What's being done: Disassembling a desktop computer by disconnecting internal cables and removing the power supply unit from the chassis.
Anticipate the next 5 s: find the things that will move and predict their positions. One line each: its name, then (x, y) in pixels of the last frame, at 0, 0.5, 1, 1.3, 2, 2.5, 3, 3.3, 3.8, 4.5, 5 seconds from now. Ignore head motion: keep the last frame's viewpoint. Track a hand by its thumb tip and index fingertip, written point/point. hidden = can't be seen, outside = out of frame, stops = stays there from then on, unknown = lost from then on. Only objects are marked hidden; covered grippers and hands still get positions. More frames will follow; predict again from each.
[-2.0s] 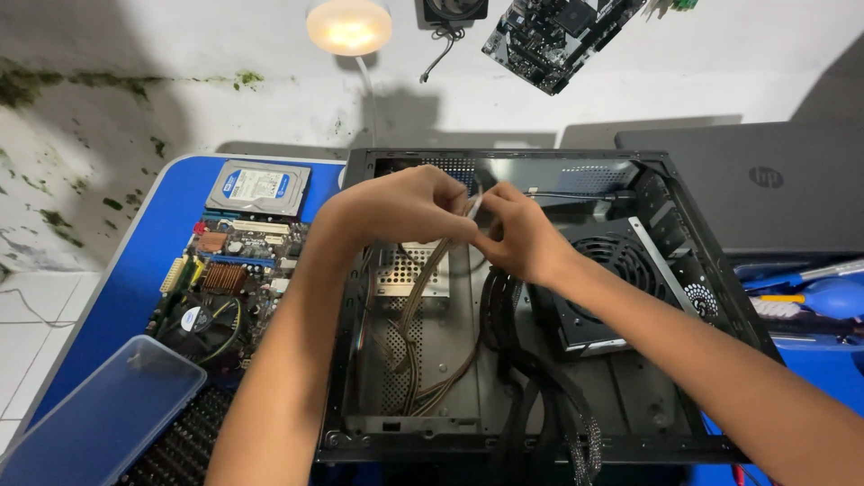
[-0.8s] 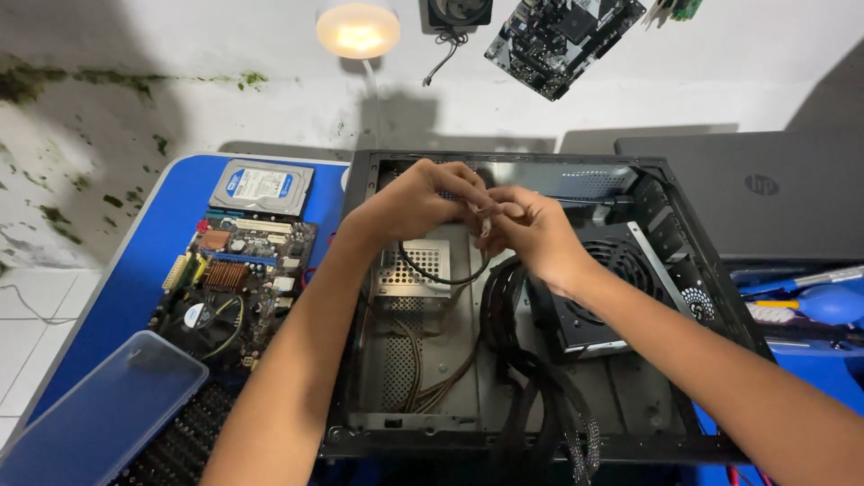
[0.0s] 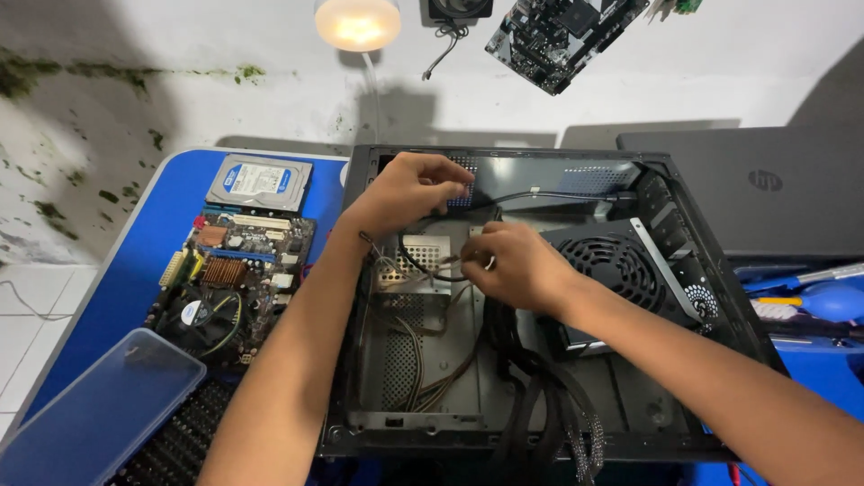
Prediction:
black power supply unit: (614, 281) (614, 281) (614, 281) (614, 281) (614, 281) (614, 281) (614, 281) (614, 281) (612, 292) (602, 286) (608, 263)
black sleeved cable bundle: (527, 367) (527, 367) (527, 367) (527, 367) (527, 367) (527, 367) (527, 367) (527, 367) (531, 368) (522, 361) (521, 346)
thin multicolored case wires: (435, 281) (436, 282) (394, 326) (392, 323) (402, 336) (409, 366) (417, 372) (414, 373) (428, 388) stops
left hand: (458, 189)/(472, 176) (470, 252)/(472, 232) (477, 256)/(471, 254) (475, 282)/(474, 277) (417, 257)/(412, 251) (408, 283)/(396, 282) (452, 250)/(454, 245) (465, 240)/(466, 235) (535, 287)/(505, 272) (513, 294)/(500, 266) (533, 261)/(512, 250)
right hand: (466, 259)/(464, 261) (482, 263)/(483, 262) (424, 305)/(416, 309) (423, 313)/(400, 314) (439, 310)/(427, 310) (430, 326)/(413, 316) (447, 302)/(434, 296) (470, 283)/(462, 280) (540, 268)/(613, 212) (550, 283)/(606, 211) (543, 262)/(622, 193)

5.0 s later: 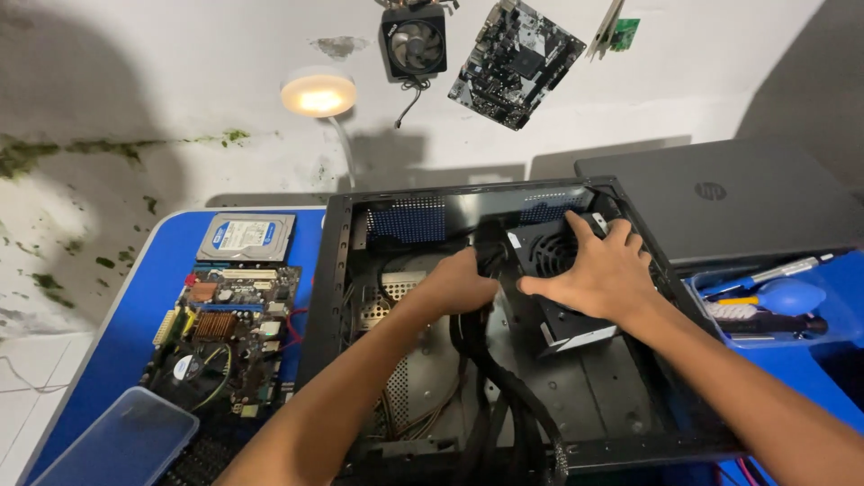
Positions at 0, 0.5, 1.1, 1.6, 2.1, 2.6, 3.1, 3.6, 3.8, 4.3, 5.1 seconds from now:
black power supply unit: (570, 281) (556, 271) (547, 258) (536, 216) (520, 189) (553, 187) (558, 192) (537, 198) (533, 200) (512, 216) (495, 231)
black sleeved cable bundle: (491, 367) (469, 367) (466, 379) (500, 382) (513, 365) (512, 392) (476, 426) hidden hidden hidden hidden
left hand: (499, 286)/(482, 278) (515, 248)/(491, 272) (522, 243)/(492, 261) (484, 201)/(475, 242) (475, 187)/(463, 236) (503, 188)/(478, 228) (512, 194)/(488, 233) (479, 231)/(461, 243) (477, 236)/(467, 274) (453, 254)/(432, 270) (426, 267)/(392, 282)
right hand: (509, 286)/(576, 216) (504, 279)/(570, 204) (507, 291)/(557, 185) (589, 186)/(645, 161) (526, 212)/(537, 225) (570, 187)/(540, 214) (592, 188)/(556, 214) (581, 198)/(545, 213) (575, 206)/(536, 218) (552, 239)/(523, 242) (579, 193)/(521, 257)

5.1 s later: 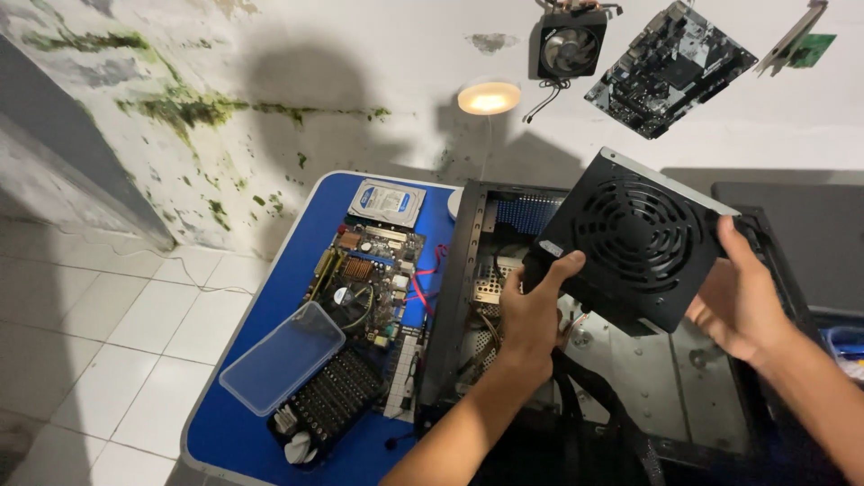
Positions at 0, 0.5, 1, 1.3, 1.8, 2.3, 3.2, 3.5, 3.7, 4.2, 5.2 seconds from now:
black power supply unit: (635, 240) (635, 249) (635, 256) (636, 254) (636, 248) (585, 230) (504, 185) (447, 178) (414, 184) (318, 197) (373, 191)
black sleeved cable bundle: (591, 405) (594, 405) (586, 404) (586, 403) (562, 407) (474, 383) (366, 340) (302, 346) (284, 357) (252, 364) (334, 310)
left hand: (579, 259)/(528, 265) (581, 264)/(537, 267) (582, 266)/(557, 277) (576, 263)/(559, 275) (564, 262)/(547, 265) (498, 301)/(493, 288) (385, 418)/(402, 400) (316, 448)/(337, 406) (309, 456)/(322, 413) (281, 435)/(303, 399) (345, 305)/(363, 304)
right hand: (725, 220)/(647, 267) (711, 225)/(663, 234) (698, 226)/(664, 236) (686, 210)/(672, 230) (612, 174)/(629, 180) (565, 145)/(569, 189) (487, 93)/(488, 158) (429, 98)/(438, 149) (394, 107)/(414, 153) (283, 135)/(324, 182) (348, 157)/(375, 183)

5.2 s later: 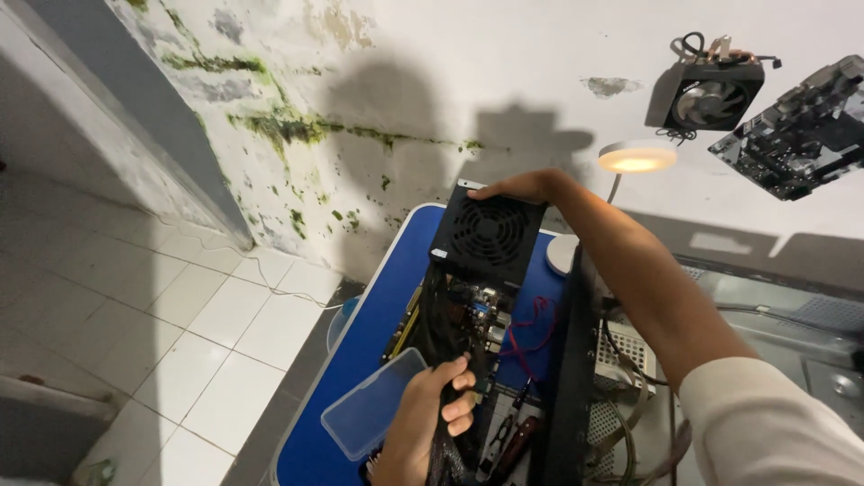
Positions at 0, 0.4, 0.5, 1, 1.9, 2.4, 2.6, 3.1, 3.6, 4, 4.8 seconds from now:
black power supply unit: (489, 235) (485, 228) (486, 223) (485, 230) (490, 217) stops
black sleeved cable bundle: (443, 358) (439, 337) (441, 329) (440, 335) (438, 310) (446, 317) (445, 321) (440, 320) (441, 326) (440, 326) (452, 337)
left hand: (458, 356)/(470, 354) (461, 332)/(461, 337) (461, 331)/(456, 342) (458, 326)/(462, 327) (458, 281)/(454, 307) (457, 245)/(418, 244) (445, 251)/(427, 254) (444, 263)/(428, 260) (448, 266)/(426, 259) (429, 274)/(427, 283) (459, 287)/(450, 295)
right hand: (466, 198)/(482, 223) (465, 191)/(480, 219) (467, 191)/(481, 218) (468, 196)/(483, 219) (485, 179)/(485, 206) (479, 177)/(485, 203) (474, 181)/(483, 205) (471, 184)/(492, 200) (441, 220)/(451, 218) (429, 248)/(449, 272) (430, 270)/(438, 286)

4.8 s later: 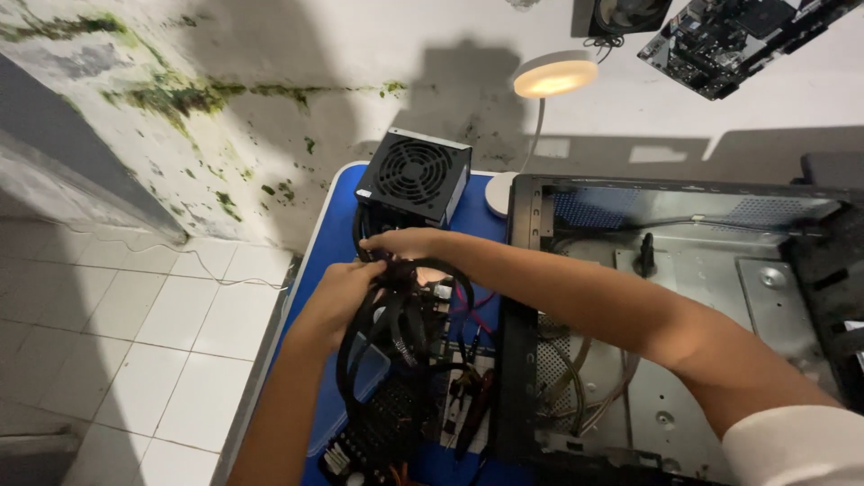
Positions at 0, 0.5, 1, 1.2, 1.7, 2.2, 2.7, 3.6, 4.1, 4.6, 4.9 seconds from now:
black sleeved cable bundle: (394, 313) (393, 321) (395, 349) (386, 352) (376, 351) (369, 360) (382, 358) (387, 345) (384, 320) stops
thin multicolored case wires: (574, 378) (574, 378) (574, 378) (574, 378) (574, 378) (574, 378) (574, 378) (574, 378) (574, 378) (574, 378) (740, 394)
left hand: (385, 264)/(382, 272) (389, 311)/(385, 319) (422, 382)/(409, 342) (426, 383)/(401, 356) (407, 381)/(381, 358) (408, 409)/(387, 383) (412, 412)/(381, 383) (454, 396)/(409, 343) (552, 383)/(513, 322) (730, 362)/(701, 293) (748, 337)/(723, 299)
right hand: (359, 245)/(375, 259) (386, 264)/(402, 288) (393, 333)/(385, 336) (395, 325)/(385, 334) (400, 373)/(415, 356) outside/(390, 476) (403, 452)/(430, 422) (467, 395)/(449, 347) (546, 373)/(515, 335) (695, 335)/(658, 310) (720, 304)/(698, 291)

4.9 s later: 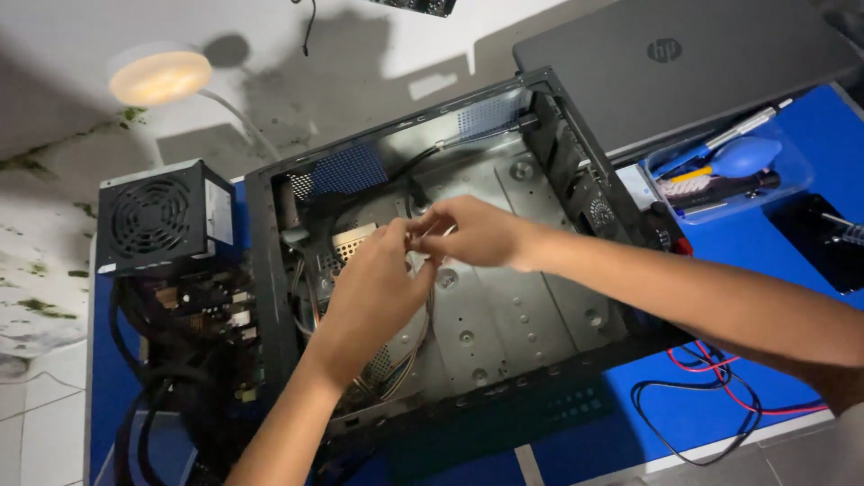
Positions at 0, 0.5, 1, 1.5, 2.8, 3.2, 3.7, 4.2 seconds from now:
thin multicolored case wires: (412, 331) (409, 330) (399, 332) (395, 335) (366, 325) (385, 323) stops
left hand: (436, 265)/(420, 236) (434, 252)/(418, 224) (405, 240)/(404, 242) (414, 260)/(413, 259) (438, 278)/(446, 272) (438, 267)/(445, 257) (479, 228)/(479, 228) (469, 240)/(476, 234)
right hand: (401, 248)/(406, 236) (454, 249)/(445, 245) (438, 259)/(439, 260) (456, 248)/(455, 251) (469, 208)/(466, 194) (470, 194)/(467, 178) (476, 188)/(474, 171) (486, 195)/(485, 188)

